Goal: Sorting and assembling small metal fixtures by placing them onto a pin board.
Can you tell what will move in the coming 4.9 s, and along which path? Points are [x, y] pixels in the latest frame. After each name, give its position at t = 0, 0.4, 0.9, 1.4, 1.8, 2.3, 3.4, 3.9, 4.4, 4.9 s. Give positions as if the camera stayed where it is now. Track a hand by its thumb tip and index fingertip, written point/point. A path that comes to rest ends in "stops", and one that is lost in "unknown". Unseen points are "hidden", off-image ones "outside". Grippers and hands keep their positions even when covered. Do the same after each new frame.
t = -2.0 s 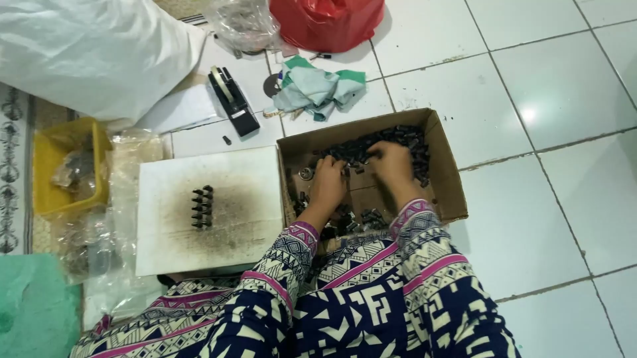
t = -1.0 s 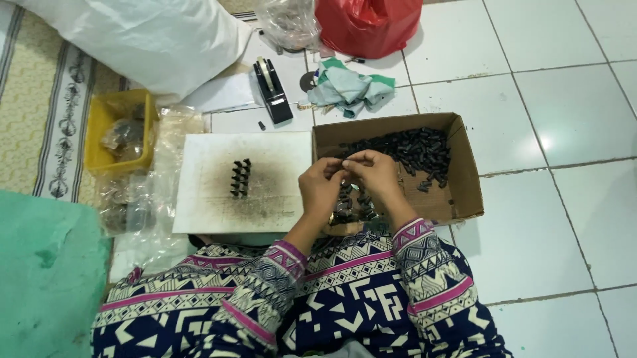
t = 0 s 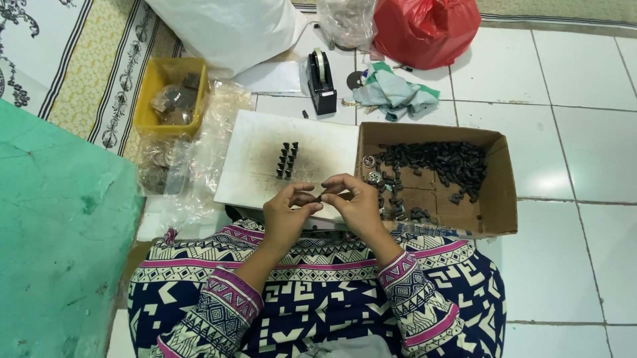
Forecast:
small black metal fixture: [318, 198] [322, 207] [322, 203] [321, 212] [304, 195] [299, 179] [294, 181] stops
left hand: [320, 206]/[310, 188] [324, 218]/[320, 198] [321, 211]/[315, 187] [316, 220]/[314, 191] [305, 201]/[294, 180] [289, 196]/[288, 178] [339, 198]/[346, 185] [388, 181]/[392, 165] [387, 181]/[385, 163] [387, 194]/[388, 183]
right hand: [321, 198]/[324, 184] [328, 213]/[317, 203] [324, 203]/[324, 188] [319, 212]/[320, 199] [302, 199]/[306, 183] [299, 184]/[298, 166] [370, 188]/[368, 171] [405, 185]/[403, 175] [405, 168]/[403, 154] [402, 191]/[401, 185]

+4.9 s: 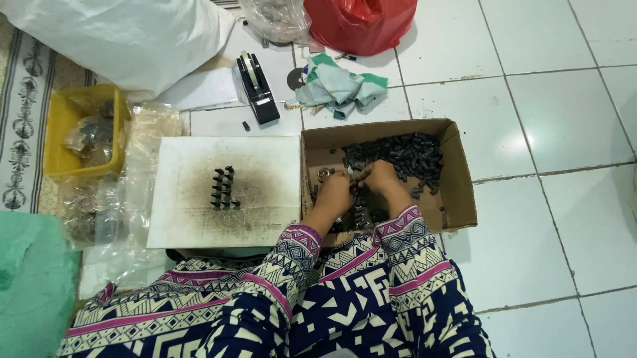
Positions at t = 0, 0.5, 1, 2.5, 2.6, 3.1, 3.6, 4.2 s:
small black metal fixture: [353, 179] [337, 194] [289, 233] [270, 233] [271, 233] [275, 234] [266, 227] [245, 200]
left hand: [345, 194]/[344, 182] [333, 205]/[336, 189] [287, 242]/[281, 234] [269, 236]/[266, 228] [271, 238]/[269, 229] [272, 239]/[269, 230] [263, 234]/[260, 225] [226, 212]/[226, 189]
right hand: [363, 186]/[361, 180] [343, 190]/[343, 177] [290, 227]/[292, 222] [274, 235]/[263, 213] [275, 236]/[264, 214] [283, 234]/[277, 212] [271, 226]/[270, 206] [249, 202]/[244, 182]

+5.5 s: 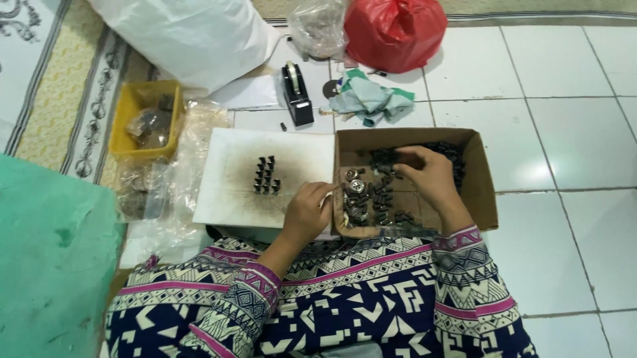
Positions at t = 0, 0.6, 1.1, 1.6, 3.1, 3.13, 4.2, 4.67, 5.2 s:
small black metal fixture: hidden hidden hidden hidden [310, 212] [310, 212] [312, 220] [305, 209] [284, 182]
left hand: [329, 197]/[337, 187] [381, 190]/[385, 179] [387, 185]/[383, 179] [385, 196]/[382, 188] [308, 222]/[307, 211] [308, 221]/[307, 211] [310, 227]/[309, 217] [302, 216]/[300, 205] [263, 188]/[268, 171]
right hand: [399, 170]/[400, 152] [407, 187]/[406, 180] [406, 177]/[400, 171] [403, 185]/[402, 184] [312, 211]/[316, 186] [312, 211]/[315, 187] [314, 222]/[314, 194] [305, 209]/[309, 188] [289, 187]/[287, 177]

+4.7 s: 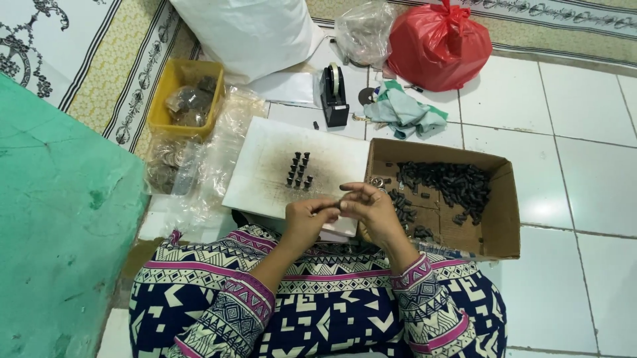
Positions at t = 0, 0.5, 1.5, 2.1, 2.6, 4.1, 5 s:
small black metal fixture: [338, 205] [320, 176] hidden [314, 173] stops
small black metal fixture: hidden hidden hidden hidden hidden [352, 222] [345, 212]
left hand: [335, 212]/[334, 201] [303, 177]/[311, 162] [326, 179]/[330, 168] [419, 211]/[423, 203] [423, 192]/[441, 170] [348, 228]/[346, 223] [341, 217]/[340, 214]
right hand: [339, 205]/[343, 185] [324, 181]/[324, 171] [356, 170]/[356, 156] [456, 193]/[458, 186] [452, 183]/[459, 171] [352, 225]/[350, 205] [349, 215]/[346, 194]

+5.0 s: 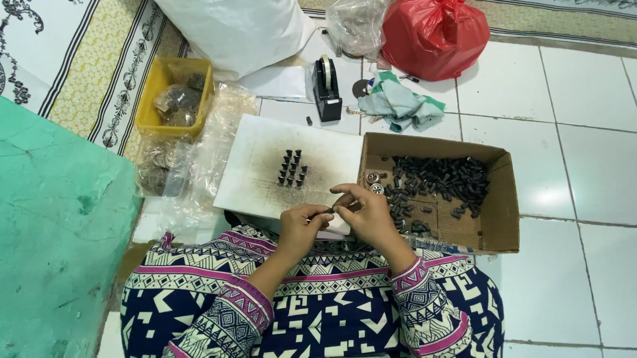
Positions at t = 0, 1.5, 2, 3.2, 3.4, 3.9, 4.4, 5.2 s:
small black metal fixture: [331, 210] [330, 211] [334, 215] [309, 162] stops
left hand: [329, 215]/[328, 211] [329, 217]/[329, 211] [331, 220]/[333, 211] [293, 159]/[302, 144] [292, 160]/[301, 146] [333, 184]/[338, 176] [402, 209]/[411, 202] [420, 201]/[429, 185]
right hand: [337, 212]/[333, 191] [337, 213]/[338, 188] [341, 219]/[338, 194] [311, 167]/[304, 148] [313, 166]/[305, 146] [373, 168]/[374, 146] [455, 196]/[462, 187] [439, 187]/[439, 183]

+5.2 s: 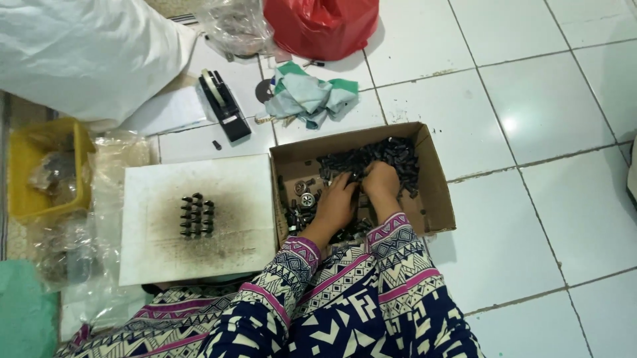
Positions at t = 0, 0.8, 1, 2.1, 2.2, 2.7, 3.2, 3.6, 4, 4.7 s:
small black metal fixture: hidden [286, 276] [258, 310] [198, 238] [194, 229] [181, 207] [189, 204] [184, 198] [198, 196] [191, 199]
left hand: [350, 203]/[355, 183] [288, 278]/[284, 270] [259, 317]/[260, 309] [212, 237]/[215, 229] [210, 230]/[211, 222] [189, 210]/[186, 205] [192, 208]/[191, 202] [187, 205]/[185, 193] [182, 202]/[185, 191] [241, 222]/[245, 214]
right hand: [370, 180]/[370, 174] [287, 273]/[294, 257] [266, 306]/[273, 288] [211, 235]/[199, 222] [208, 228]/[191, 215] [194, 210]/[193, 189] [203, 204]/[203, 188] [203, 199]/[202, 179] [212, 202]/[199, 189] [324, 200]/[319, 183]

